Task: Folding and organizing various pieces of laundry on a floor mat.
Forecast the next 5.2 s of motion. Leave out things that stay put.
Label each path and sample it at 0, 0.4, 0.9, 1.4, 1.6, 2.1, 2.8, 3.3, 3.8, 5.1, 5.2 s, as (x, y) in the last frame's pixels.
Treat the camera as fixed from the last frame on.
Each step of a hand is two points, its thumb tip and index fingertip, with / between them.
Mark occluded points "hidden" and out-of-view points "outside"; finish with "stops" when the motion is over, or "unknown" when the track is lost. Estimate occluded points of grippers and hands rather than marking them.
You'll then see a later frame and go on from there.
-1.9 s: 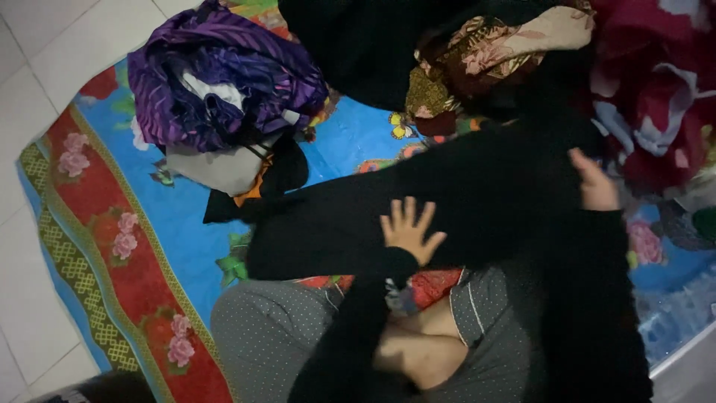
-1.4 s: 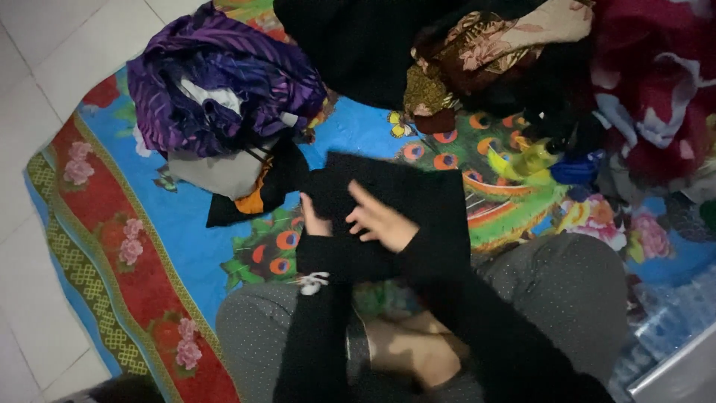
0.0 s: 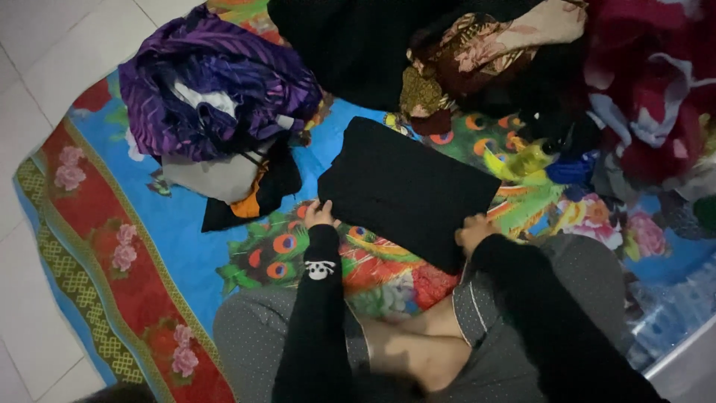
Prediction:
black knit garment: (405, 193) (402, 188) (398, 192) (400, 209) (392, 217) (234, 248) (196, 256) (190, 261) (179, 273) stops
brown batik patterned garment: (487, 58) (487, 58) (487, 58) (487, 58) (487, 58) (487, 58) (487, 58) (487, 58) (487, 58) (428, 143) (417, 164)
left hand: (326, 198)/(315, 200) (321, 194)/(312, 195) (349, 220)/(327, 219) (397, 237)/(390, 244) (378, 239)/(370, 240) (157, 284)/(148, 278) (208, 315)/(187, 312) (229, 280)/(221, 277) (376, 201)/(375, 188) (382, 226)/(390, 220) (383, 249)/(391, 246)
right hand: (464, 248)/(463, 242) (435, 261)/(435, 250) (445, 229)/(455, 225) (459, 226)/(461, 218) (472, 195)/(456, 195) (282, 198)/(240, 174) (269, 254)/(265, 244) (264, 245)/(261, 247) (404, 179)/(399, 177) (454, 189)/(445, 196) (469, 176)/(476, 181)

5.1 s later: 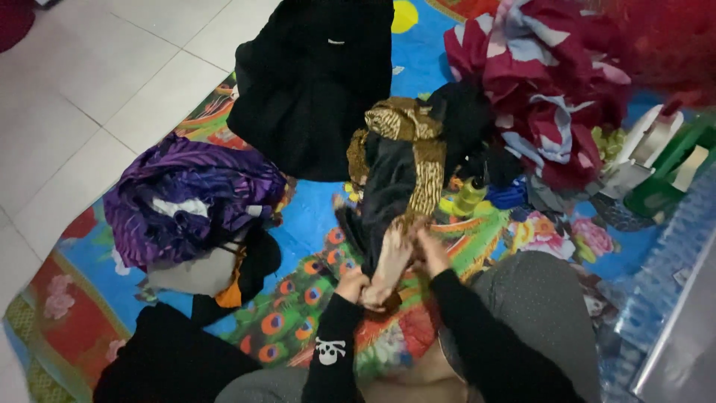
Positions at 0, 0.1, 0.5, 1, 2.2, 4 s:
brown batik patterned garment: (397, 196) (392, 216) (377, 238) (367, 255) (380, 257) (380, 253)
left hand: (365, 283)/(371, 275) (370, 306)/(377, 301) (351, 273)/(333, 262) (323, 283)/(318, 271) (372, 331)/(364, 326) (377, 340)/(352, 342)
right hand: (416, 237)/(411, 244) (426, 222)/(435, 224) (362, 311)/(353, 301) (413, 248)/(417, 247) (397, 277)/(422, 251) (431, 237)/(428, 235)

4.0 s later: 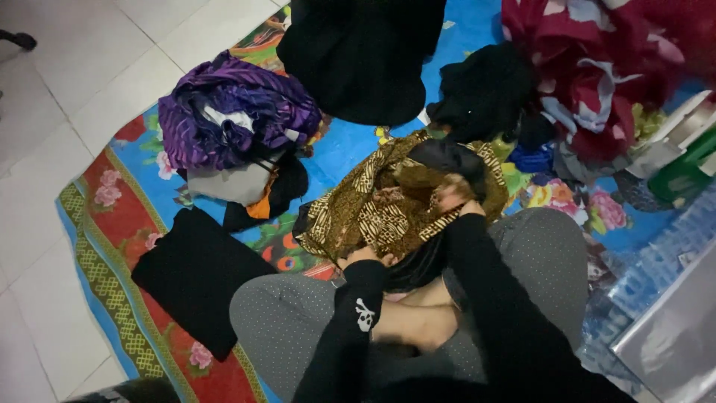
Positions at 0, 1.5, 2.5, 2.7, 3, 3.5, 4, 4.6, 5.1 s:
brown batik patterned garment: (397, 207) (416, 177) (405, 191) (410, 198) (409, 202) (426, 207) (428, 214) (429, 220) (428, 231)
left hand: (391, 254)/(368, 255) (392, 187)/(380, 176) (375, 165)/(358, 151) (414, 190)/(405, 166) (375, 200)/(371, 191) (382, 219)/(378, 203) (389, 219)/(393, 224) (409, 227)/(404, 214) (394, 203)/(398, 186)
right hand: (453, 186)/(450, 186) (432, 116)/(449, 111) (440, 134)/(434, 141) (436, 132)/(425, 141) (456, 162)/(461, 161) (414, 224)/(427, 227) (428, 224)/(429, 227) (447, 190)/(456, 180) (455, 199)/(461, 183)

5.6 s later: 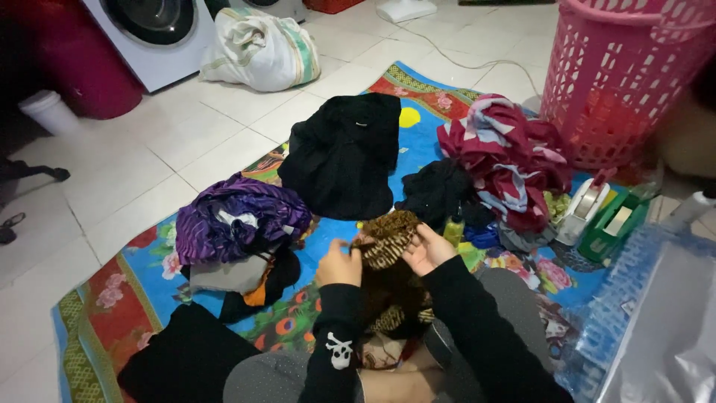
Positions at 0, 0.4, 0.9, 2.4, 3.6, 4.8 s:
brown batik patterned garment: (389, 263) (388, 272) (387, 276) (383, 284) stops
left hand: (353, 250)/(349, 251) (350, 242)/(359, 239) (390, 263)/(366, 261) (351, 264)/(343, 258) (373, 286)/(360, 273) (375, 276)/(364, 269)
right hand: (418, 226)/(418, 223) (418, 235)/(404, 236) (410, 259)/(405, 263) (425, 241)/(415, 253) (412, 268)/(409, 266) (410, 261)/(413, 261)

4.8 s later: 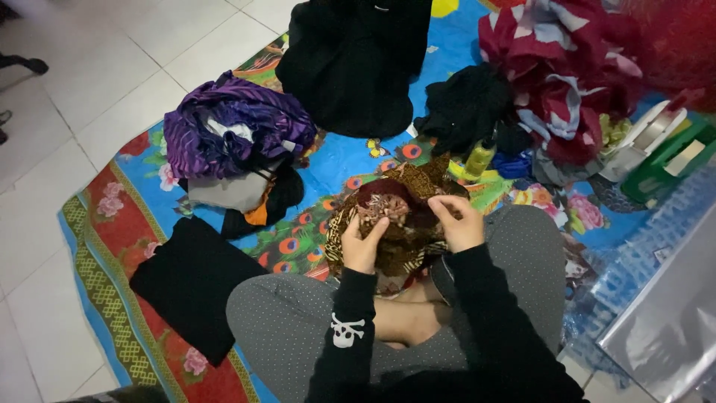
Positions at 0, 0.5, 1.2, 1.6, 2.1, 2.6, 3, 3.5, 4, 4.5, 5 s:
brown batik patterned garment: (394, 222) (396, 219) (395, 218) (394, 217) (394, 220) (393, 222) (375, 225) (371, 227) (384, 227) (387, 210) (379, 177)
left hand: (388, 217)/(376, 208) (390, 214)/(378, 224) (393, 220)/(379, 218) (396, 223)/(384, 217) (393, 226)/(386, 226) (388, 227)/(384, 226) (311, 212)/(269, 214) (388, 211)/(388, 204) (387, 221)/(376, 190) (340, 167)/(339, 153) (248, 188)/(248, 167)
right hand: (432, 200)/(434, 199) (413, 222)/(417, 219) (410, 220)/(403, 219) (405, 225)/(408, 221) (402, 225)/(402, 226) (399, 228)/(398, 229) (428, 217)/(445, 205) (425, 183)/(430, 186) (425, 223)/(414, 205) (442, 194)/(452, 162) (507, 93)/(507, 91)

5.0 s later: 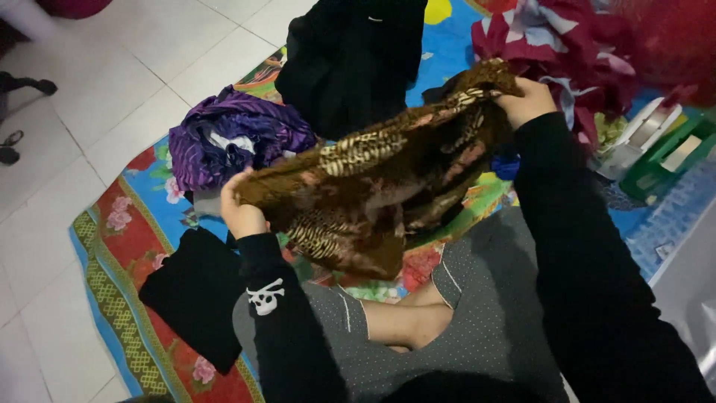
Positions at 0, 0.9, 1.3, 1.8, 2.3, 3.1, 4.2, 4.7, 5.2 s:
brown batik patterned garment: (375, 179) (390, 195) (374, 229) (361, 243) (361, 240) stops
left hand: (248, 193)/(248, 173) (340, 179)/(345, 164) (393, 201)/(363, 153) (372, 197)/(368, 206) (355, 209)/(338, 214) (361, 215)/(358, 222) (372, 239)/(380, 243) (365, 225)/(359, 240) (365, 242)/(365, 240)
right hand: (497, 93)/(497, 91) (448, 140)/(437, 123) (409, 188)/(420, 170) (403, 199)/(408, 190) (399, 213)/(399, 204) (387, 222)/(401, 225) (411, 235)/(412, 242) (398, 239)/(413, 235) (411, 225)/(412, 225)

